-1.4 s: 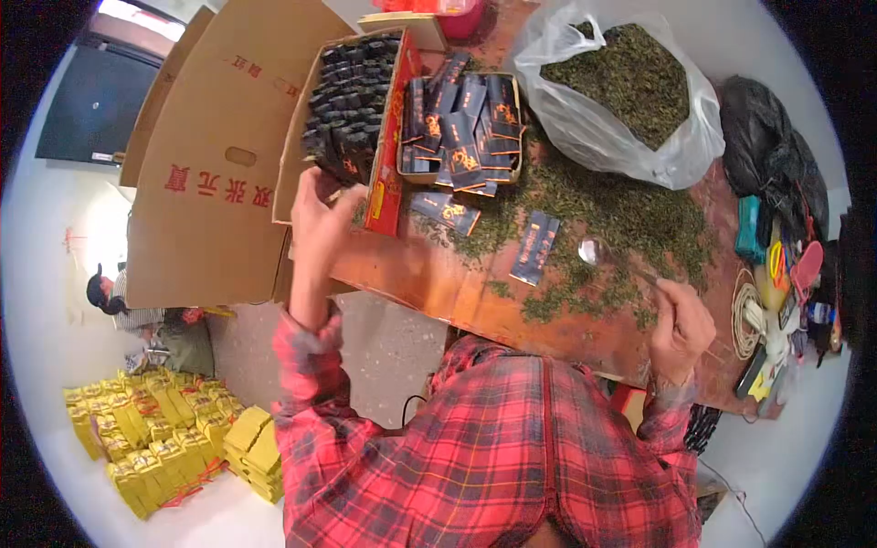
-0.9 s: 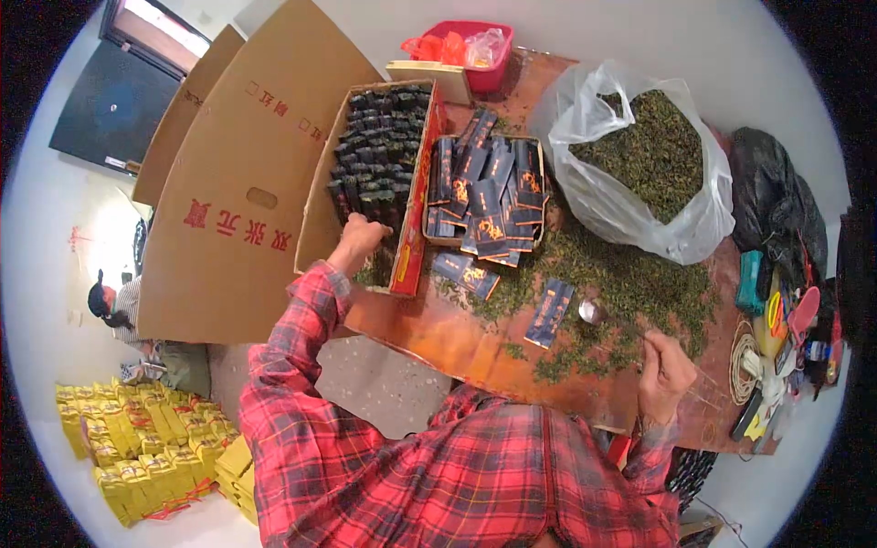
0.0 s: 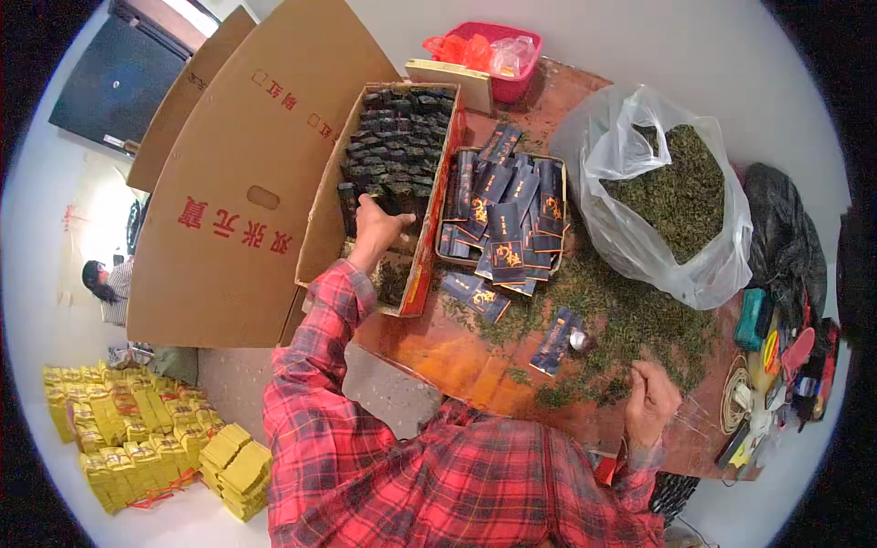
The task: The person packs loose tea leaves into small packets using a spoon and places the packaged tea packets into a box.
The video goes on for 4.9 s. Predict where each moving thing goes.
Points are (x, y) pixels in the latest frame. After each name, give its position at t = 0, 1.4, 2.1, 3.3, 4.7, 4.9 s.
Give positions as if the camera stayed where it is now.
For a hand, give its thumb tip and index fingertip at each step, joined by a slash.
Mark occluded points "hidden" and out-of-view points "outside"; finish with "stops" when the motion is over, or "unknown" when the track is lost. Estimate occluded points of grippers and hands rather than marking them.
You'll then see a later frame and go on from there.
metal spoon: (607, 352) (598, 363) (587, 362) (583, 373) (592, 386) (599, 391)
filled dark tea packet: (348, 208) (349, 197) (365, 188) (361, 190) hidden hidden
left hand: (413, 218)/(373, 205) (392, 214)/(350, 199) (401, 212)/(348, 184) (391, 210)/(341, 178) (493, 325)/(483, 300) (537, 352)/(527, 322)
right hand: (637, 374)/(638, 367) (626, 377)/(626, 370) (614, 375)/(614, 371) (608, 384)/(607, 378) (611, 397)/(612, 392) (617, 404)/(619, 400)

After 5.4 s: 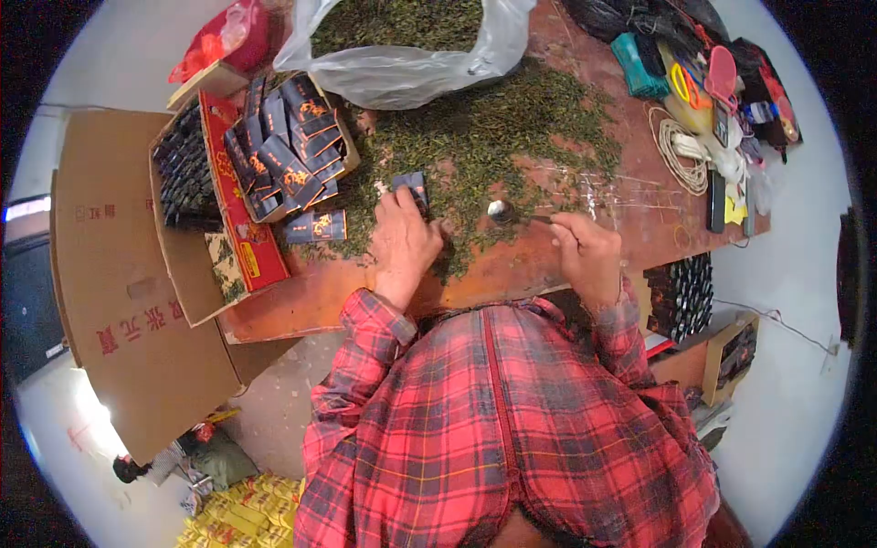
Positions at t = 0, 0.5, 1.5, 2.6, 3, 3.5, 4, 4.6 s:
metal spoon: (528, 215) (525, 179) (513, 160) (507, 171) (493, 180) (543, 205) (583, 268) (590, 254)
dark blue tea packet with orange print: (410, 193) (416, 197) (444, 187) (449, 190) (454, 188) (440, 196) (441, 203) (440, 207)
left hand: (435, 222)/(404, 192) (425, 223)/(396, 188) (442, 213)/(428, 174) (440, 209)/(432, 170) (448, 211)/(436, 169) (445, 214)/(432, 174) (450, 222)/(435, 178) (455, 231)/(437, 185)
right hand: (557, 227)/(556, 218) (552, 191)/(547, 184) (551, 173)/(544, 165) (550, 187)/(542, 175) (537, 221)/(519, 194) (589, 228)/(595, 213) (684, 373)/(678, 355) (660, 366)/(637, 347)

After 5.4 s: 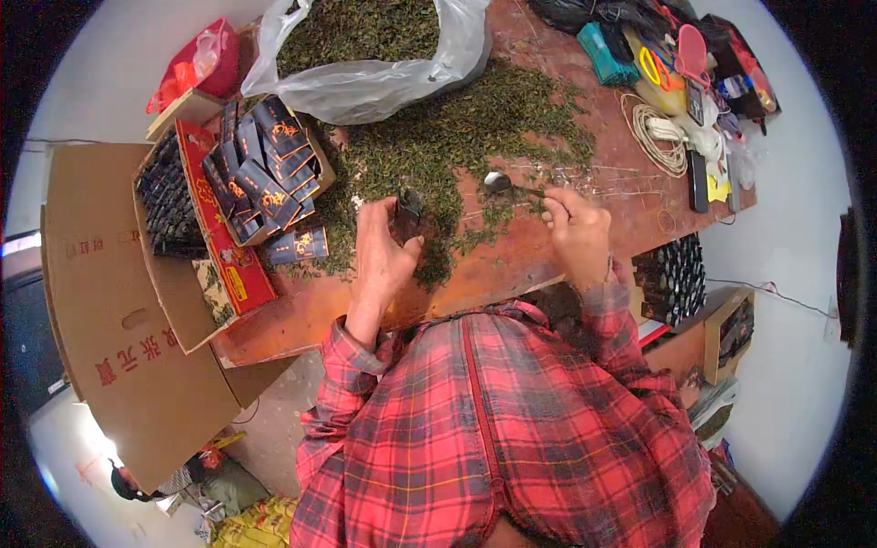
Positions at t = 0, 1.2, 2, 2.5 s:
metal spoon: (525, 189) (499, 151) (492, 174) (467, 181)
dark blue tea packet with orange print: (407, 216) (418, 206) (422, 198) (425, 200)
left hand: (414, 235)/(392, 198) (428, 219)/(404, 185) stops
right hand: (552, 200)/(548, 194) (541, 166)/(533, 160) (537, 183)/(530, 175) (519, 202)/(498, 186)

